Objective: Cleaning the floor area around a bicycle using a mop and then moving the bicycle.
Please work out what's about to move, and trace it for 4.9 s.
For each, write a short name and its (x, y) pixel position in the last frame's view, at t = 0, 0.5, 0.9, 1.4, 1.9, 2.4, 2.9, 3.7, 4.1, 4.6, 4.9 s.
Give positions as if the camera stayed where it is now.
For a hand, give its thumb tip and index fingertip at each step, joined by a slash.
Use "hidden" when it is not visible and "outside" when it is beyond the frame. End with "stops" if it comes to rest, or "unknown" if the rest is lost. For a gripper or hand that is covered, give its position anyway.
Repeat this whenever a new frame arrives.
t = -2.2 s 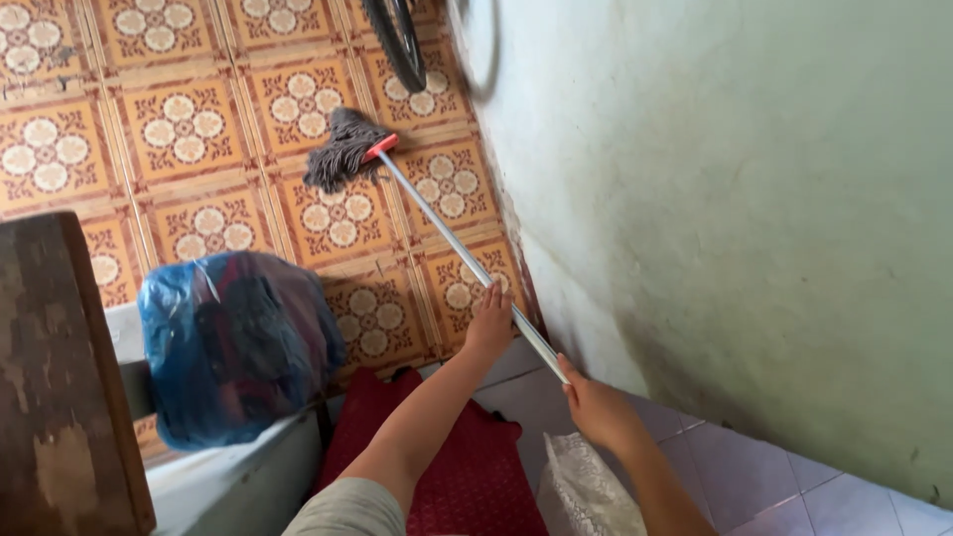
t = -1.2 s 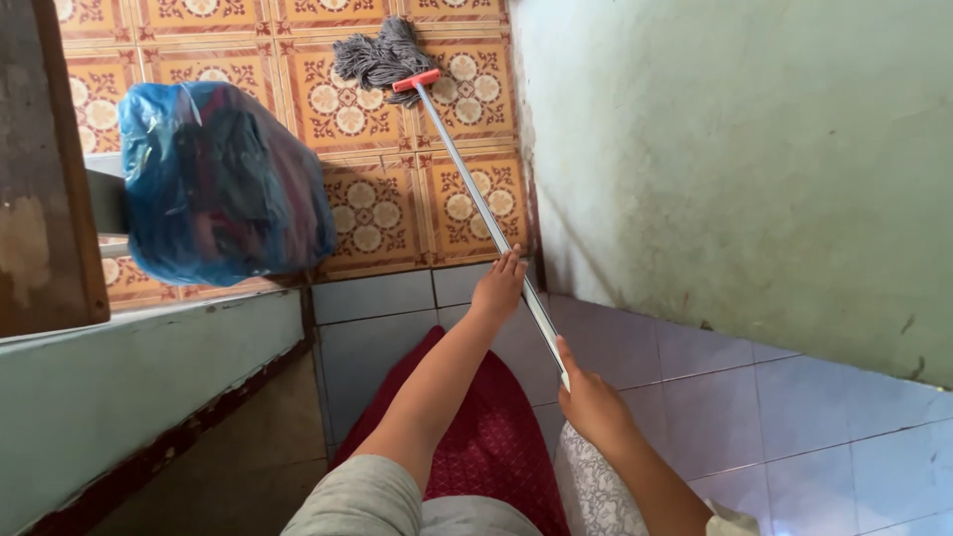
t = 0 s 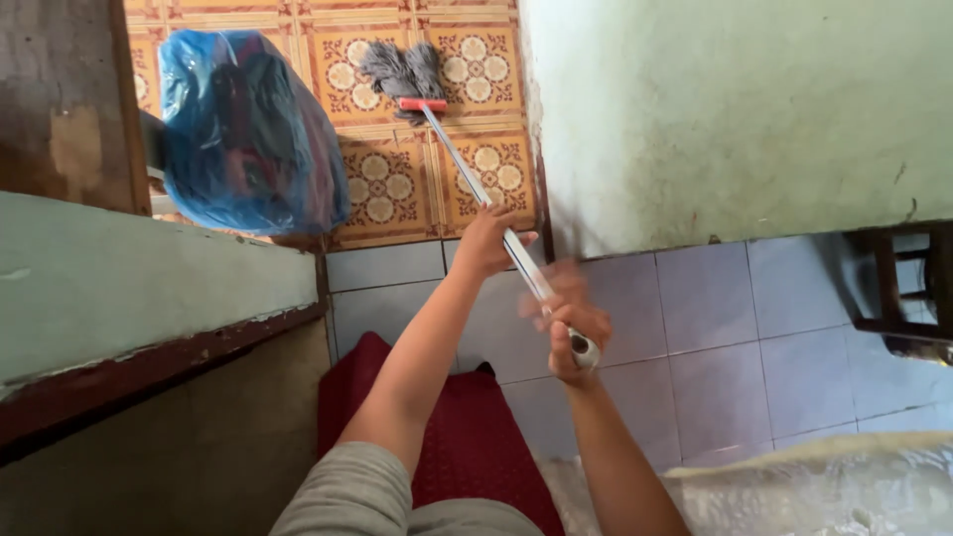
string mop with silver handle: (476, 188) (480, 219) (491, 214) (493, 253) (565, 260) (590, 268) (556, 178) outside outside outside outside
left hand: (533, 235)/(510, 230) (554, 237)/(531, 249) (542, 247)/(540, 228) (561, 249)/(558, 244) (630, 274)/(625, 274) (645, 298)/(645, 294) (578, 235)/(581, 231) (543, 78)/(557, 58) (569, 2)/outside outside outside
right hand: (548, 309)/(541, 304) (599, 312)/(599, 337) (574, 235)/(567, 267) (582, 217)/(581, 261) (665, 258)/(656, 294) (777, 332)/(772, 361) (629, 285)/(625, 310) (581, 27)/(582, 58) outside outside outside

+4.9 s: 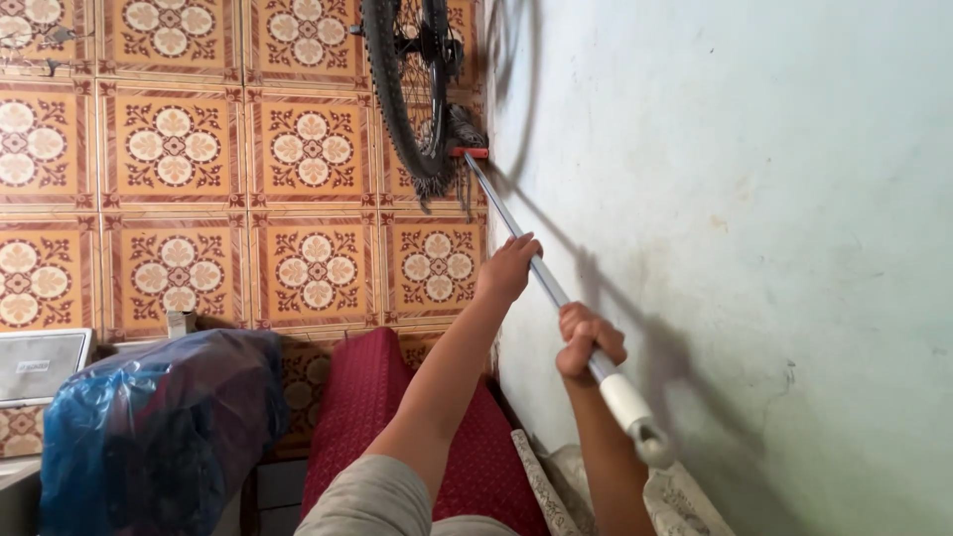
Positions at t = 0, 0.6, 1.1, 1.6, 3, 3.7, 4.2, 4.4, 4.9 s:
string mop with silver handle: (511, 223) (525, 150) (525, 149) (515, 260) (451, 287) (430, 291) (446, 312) (456, 370) (433, 508)
left hand: (527, 258)/(537, 255) (544, 213)/(549, 201) (533, 229)/(520, 223) (511, 332)/(509, 324) (463, 278)/(450, 275) (413, 276)/(437, 279) (423, 355)/(448, 365) (422, 419)/(452, 429) outside
right hand: (584, 323)/(586, 340) (630, 238)/(642, 244) (603, 239)/(577, 265) (570, 428)/(577, 412) (541, 388)/(559, 498) (436, 335)/(456, 321) (452, 445)/(458, 422) (450, 521)/(462, 499) outside

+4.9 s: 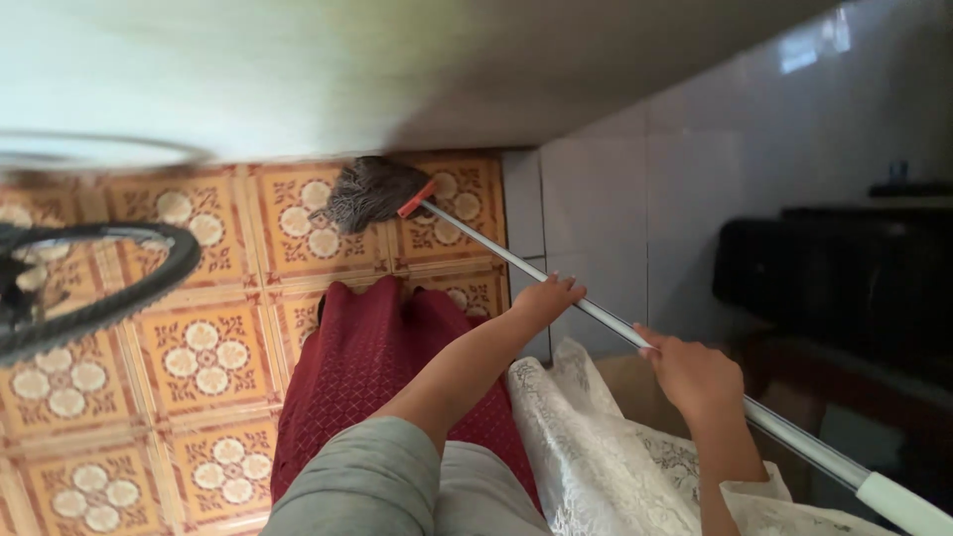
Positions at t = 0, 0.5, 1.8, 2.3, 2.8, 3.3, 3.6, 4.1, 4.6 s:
string mop with silver handle: (521, 265) (569, 317) (264, 299) (209, 247) (108, 124) (41, 94) outside outside outside
left hand: (551, 303)/(579, 288) (581, 353)/(609, 341) (311, 331)/(314, 319) (192, 259)/(193, 238) (81, 150)/(69, 137) (16, 118)/(12, 118) outside outside outside
right hand: (647, 349)/(640, 328) (672, 422)/(669, 406) (281, 404)/(301, 389) (147, 312)/(146, 309) outside outside outside outside outside

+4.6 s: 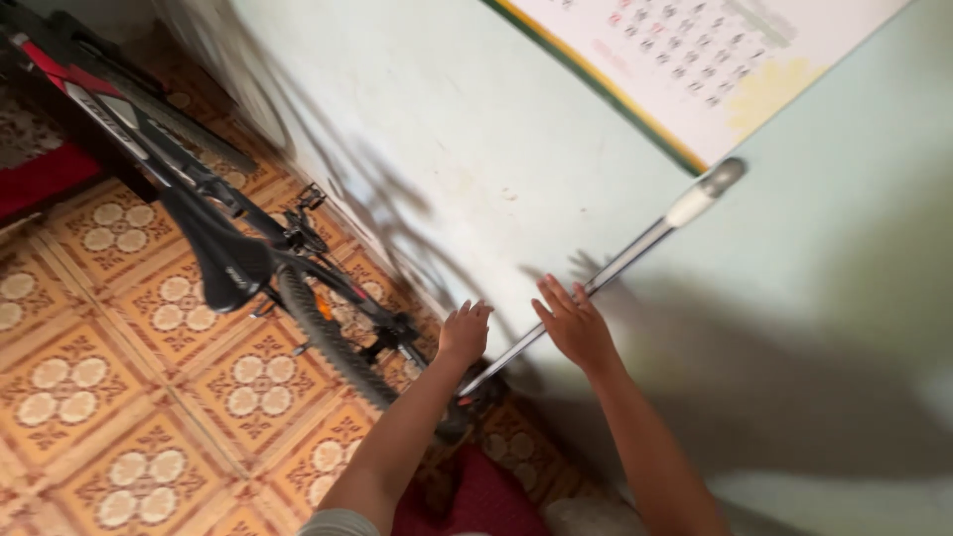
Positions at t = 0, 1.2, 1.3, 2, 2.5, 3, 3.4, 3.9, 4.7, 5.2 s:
black and red bicycle: (246, 238) (246, 238) (246, 238) (246, 238) (254, 219) (253, 223) (239, 236) (214, 247) (187, 282) (181, 321)
left hand: (486, 327)/(489, 308) (312, 323)/(324, 307) (304, 306)/(316, 293) (235, 274)/(272, 247) (235, 252)/(271, 231) (228, 262)/(273, 243) (197, 280)/(241, 260) (157, 299)/(199, 287) (56, 363)/(111, 349) (7, 430)/(68, 429)
right hand: (549, 316)/(538, 301) (357, 325)/(357, 315) (350, 315)/(350, 306) (281, 248)/(305, 241) (297, 242)/(311, 257) (299, 269)/(308, 290) (267, 291)/(270, 313) (218, 326)/(216, 352) (117, 416)/(126, 435) (61, 515)/(56, 533)

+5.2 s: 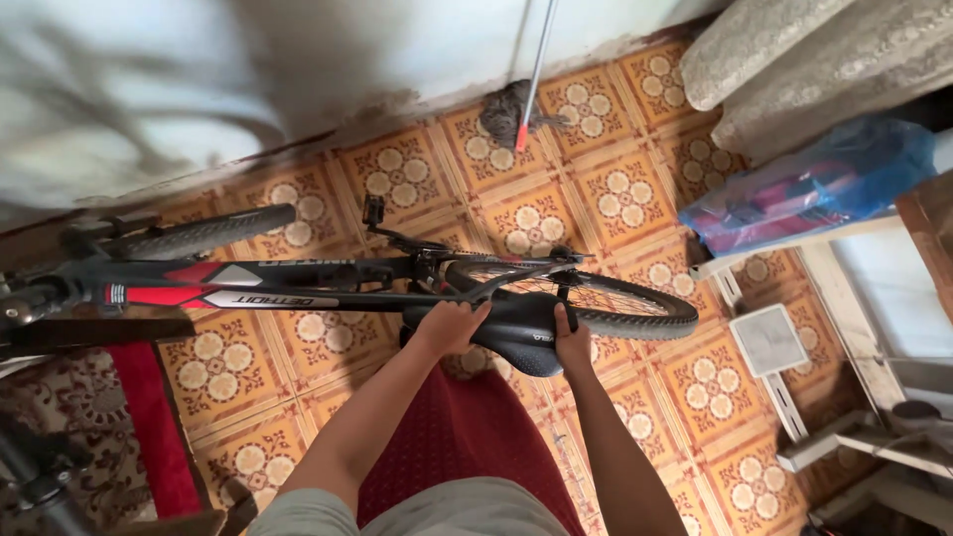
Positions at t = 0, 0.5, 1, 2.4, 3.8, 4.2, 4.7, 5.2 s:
black and red bicycle: (372, 290) (416, 292) (460, 284) (420, 244) (436, 205) (461, 202) (451, 210) (445, 219)
left hand: (469, 345)/(489, 301) (517, 354)/(540, 312) (557, 351)/(583, 311) (297, 276)/(234, 251) (328, 236)/(309, 247) (335, 229)/(314, 238) (317, 230)/(301, 240) (311, 241)/(300, 251)
right hand: (557, 304)/(555, 329) (608, 320)/(612, 333) (656, 325)/(657, 341) (360, 195)/(348, 174) (233, 88)/(260, 70) (271, 60)/(297, 51) (251, 66)/(283, 60) (248, 83)/(276, 76)

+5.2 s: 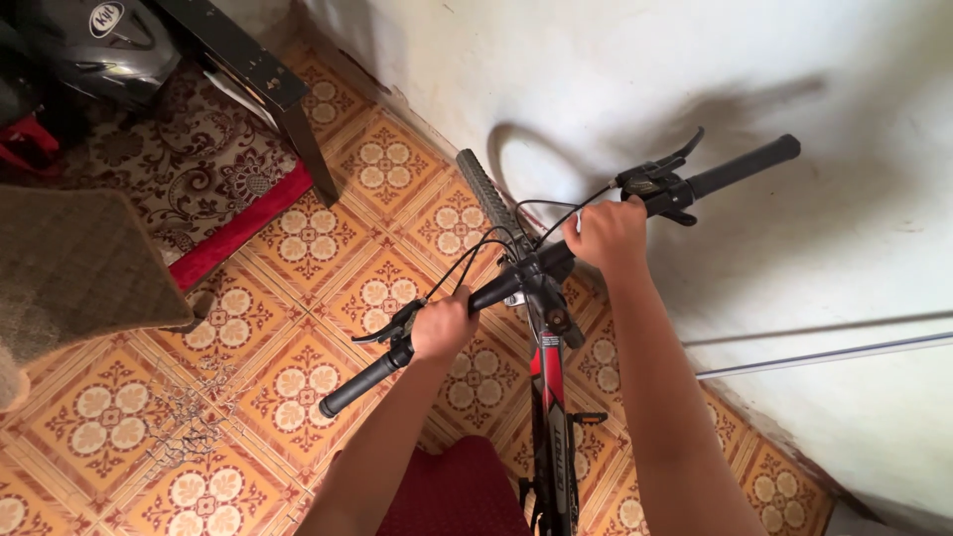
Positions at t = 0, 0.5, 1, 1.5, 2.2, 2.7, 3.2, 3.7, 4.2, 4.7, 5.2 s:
black and red bicycle: (554, 409) (559, 415) (584, 430) (586, 448) (587, 451) (584, 448) (587, 453) (593, 485) (593, 485) (553, 496) (547, 497)
left hand: (474, 306)/(461, 302) (486, 313)/(475, 310) (521, 334)/(508, 327) (525, 356)/(512, 351) (510, 360)/(496, 355) (504, 357)/(491, 354) (516, 369)/(510, 336) (540, 435)/(576, 409) outside/(636, 530) outside outside
right hand: (578, 215)/(595, 231) (594, 218)/(612, 237) (635, 241)/(651, 259) (643, 268)/(660, 285) (624, 275)/(642, 291) (621, 272)/(636, 290) (618, 272)/(621, 273) (652, 415)/(665, 382) outside/(686, 535) outside outside

